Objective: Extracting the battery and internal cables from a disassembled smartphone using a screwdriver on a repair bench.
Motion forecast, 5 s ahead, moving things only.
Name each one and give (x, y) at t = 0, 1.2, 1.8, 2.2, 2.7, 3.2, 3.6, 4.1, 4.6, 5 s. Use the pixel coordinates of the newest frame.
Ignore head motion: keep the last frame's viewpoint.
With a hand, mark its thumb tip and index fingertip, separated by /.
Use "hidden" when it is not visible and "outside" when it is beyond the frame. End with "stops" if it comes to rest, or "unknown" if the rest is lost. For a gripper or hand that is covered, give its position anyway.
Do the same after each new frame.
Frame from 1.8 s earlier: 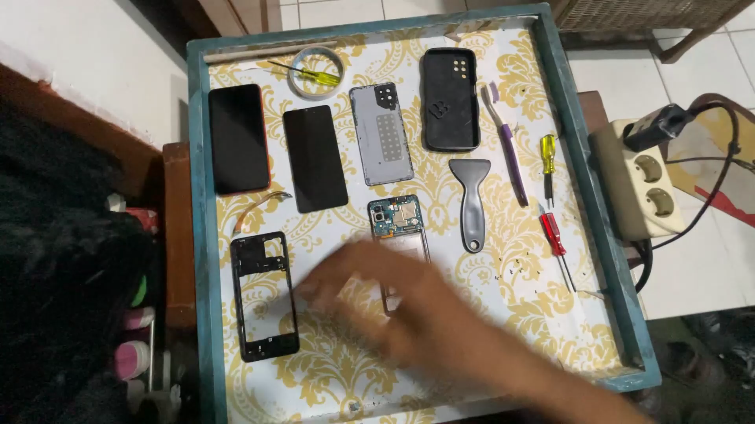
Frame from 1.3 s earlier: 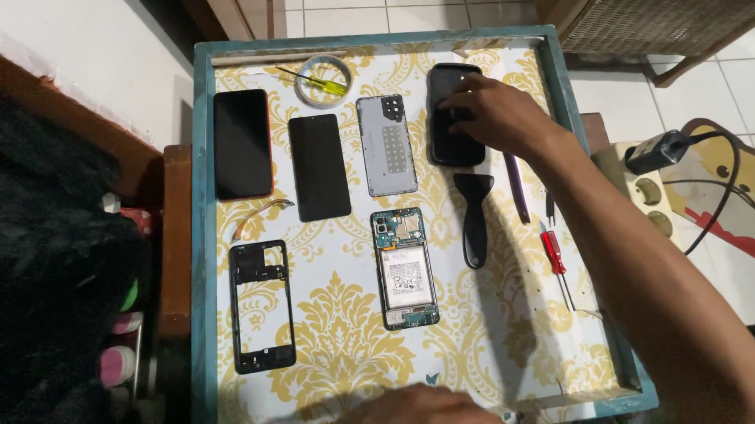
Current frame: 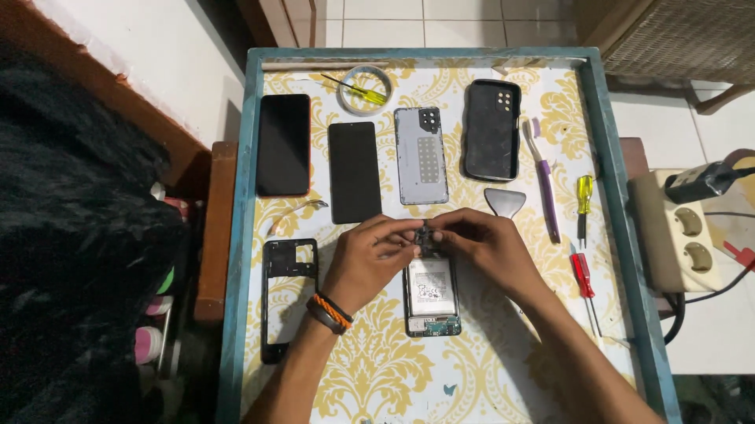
yellow-handled screwdriver with black shaft: (583, 208) (583, 208) (583, 208) (583, 208) (583, 208) (583, 208) (591, 199) (637, 280) (638, 306) (662, 340)
left hand: (417, 249)/(420, 219) (412, 244)/(410, 226) (407, 238)/(409, 227) (410, 237)/(407, 227) (411, 238)/(409, 228) (407, 241)/(407, 229) (407, 241)/(406, 228) (406, 240)/(405, 230) (410, 242)/(412, 229) (408, 242)/(411, 225)
right hand: (433, 236)/(431, 225) (427, 241)/(423, 229) (428, 244)/(418, 234) (440, 244)/(430, 240) (433, 244)/(429, 240) (592, 200)/(599, 181) (587, 192)/(599, 172) (659, 275)/(673, 249) (659, 305)/(686, 301) (688, 351)/(713, 354)

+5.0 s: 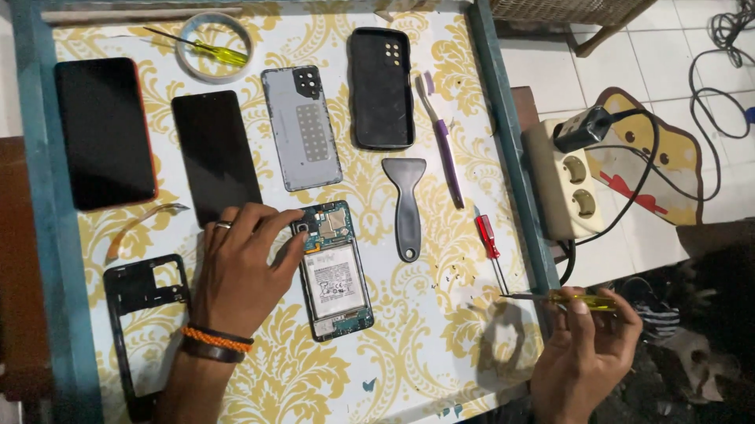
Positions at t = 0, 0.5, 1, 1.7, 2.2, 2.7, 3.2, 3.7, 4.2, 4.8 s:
yellow-handled screwdriver with black shaft: (562, 299) (547, 302) (528, 305) (524, 300) (513, 289) (513, 295) (511, 291) (505, 286) (507, 290) (515, 294)
left hand: (300, 235)/(301, 215) (299, 231)/(300, 216) (298, 228)/(299, 215) (299, 235)/(299, 215) (299, 234)/(298, 215) (299, 237)/(298, 217) (299, 234)/(299, 215) (298, 233)/(298, 214) (299, 233)/(299, 210) (462, 277)/(455, 264)
right hand: (583, 299)/(603, 296) (570, 304)/(591, 304) (549, 311)/(576, 306) (542, 307)/(568, 302) (526, 298)/(555, 296) (531, 300)/(559, 299) (530, 298)/(556, 296) (517, 292)/(544, 291) (525, 296)/(551, 295) (538, 302)/(559, 295)

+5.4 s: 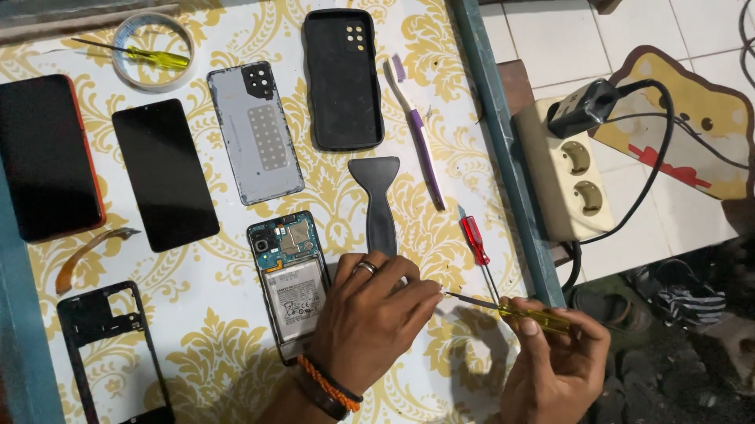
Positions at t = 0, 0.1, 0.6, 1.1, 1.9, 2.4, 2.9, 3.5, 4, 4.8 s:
yellow-handled screwdriver with black shaft: (508, 310) (508, 309) (509, 308) (510, 313) (504, 314) (504, 313) (505, 313) (504, 313) (504, 314) (498, 323)
left hand: (440, 289)/(432, 297) (445, 295)/(440, 297) (442, 281)/(435, 296) (437, 283)/(430, 291) (446, 292)/(440, 300) (445, 295)/(439, 300) (445, 295)/(438, 304) (442, 292)/(436, 304) (443, 297)/(436, 305) (262, 363)/(264, 355)

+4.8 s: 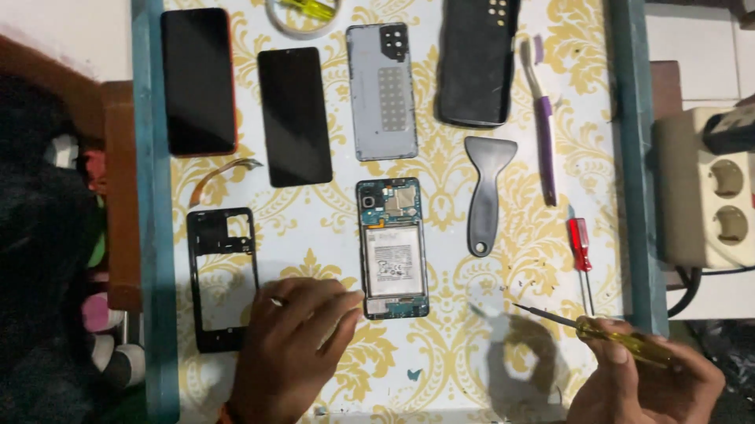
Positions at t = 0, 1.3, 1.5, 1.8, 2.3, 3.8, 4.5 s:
yellow-handled screwdriver with black shaft: (587, 330) (443, 318) (442, 321) (409, 325) (396, 319) (397, 345) (399, 338)
left hand: (356, 308)/(358, 301) (379, 343)/(377, 316) (377, 343)/(377, 315) (351, 337)/(353, 328) (381, 317)/(383, 308) (381, 319)/(381, 329) (391, 325)/(397, 321)
right hand: (625, 341)/(659, 345) (453, 330)/(485, 322) (447, 328)/(452, 315) (402, 334)/(414, 316) (383, 327)/(407, 314) (383, 365)/(367, 315) (396, 352)/(392, 333)

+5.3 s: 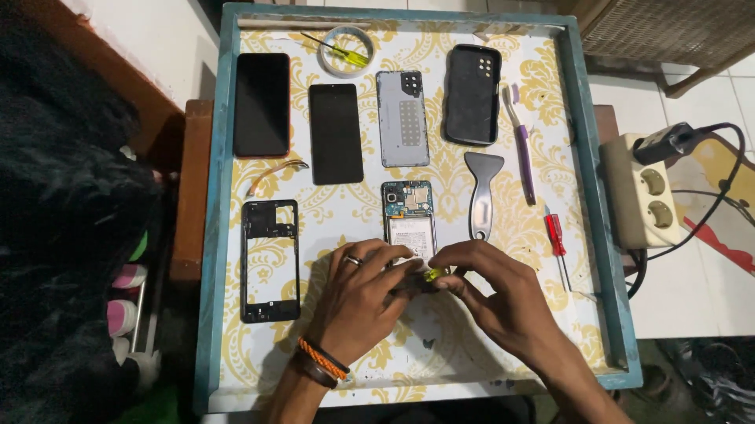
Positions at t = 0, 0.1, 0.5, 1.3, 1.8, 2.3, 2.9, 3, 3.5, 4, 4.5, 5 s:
yellow-handled screwdriver with black shaft: (431, 276) (430, 277) (422, 279) (426, 279) (422, 280) (427, 280) (424, 285) (426, 279) (498, 170) (484, 171) (519, 157) (537, 162)
left hand: (404, 288)/(419, 265) (400, 292)/(413, 271) (402, 292)/(412, 271) (402, 289)/(405, 274) (401, 286)/(408, 270) (400, 292)/(406, 273) (405, 289)/(411, 273) (406, 291)/(414, 273) (369, 239)/(407, 211) (366, 188)/(398, 153) (355, 186)/(395, 149) (364, 189)/(396, 157)
right hand: (437, 282)/(434, 267) (438, 284)/(429, 266) (422, 293)/(420, 271) (430, 291)/(430, 277) (424, 290)/(427, 280) (430, 289)/(433, 277) (426, 292)/(425, 282) (424, 288)/(427, 274) (541, 151)/(542, 132) (511, 146)/(513, 133) (554, 127)/(552, 123) (574, 123)/(571, 117)

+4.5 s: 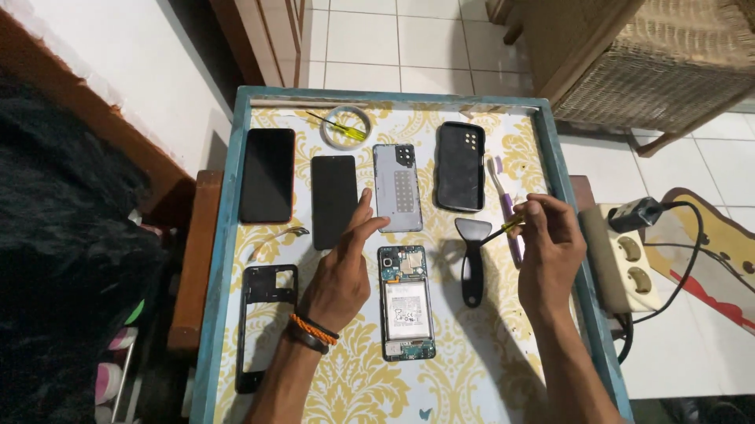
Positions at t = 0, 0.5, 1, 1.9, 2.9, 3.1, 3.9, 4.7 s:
yellow-handled screwdriver with black shaft: (503, 228) (519, 232) (497, 241) (497, 252) (497, 255) (497, 255) (497, 255) (503, 254)
left hand: (352, 253)/(389, 221) (360, 256)/(391, 227) (376, 254)/(403, 244) (374, 253)/(396, 258) (365, 250)/(393, 250) (361, 249)/(391, 247) (382, 267)/(394, 248) (366, 245)/(387, 242)
right hand: (532, 202)/(530, 197) (550, 198)/(547, 192) (499, 212)/(505, 204) (493, 233)/(502, 226) (495, 237)/(504, 225) (507, 223)/(507, 216) (495, 223)/(490, 213) (503, 243)/(506, 226)

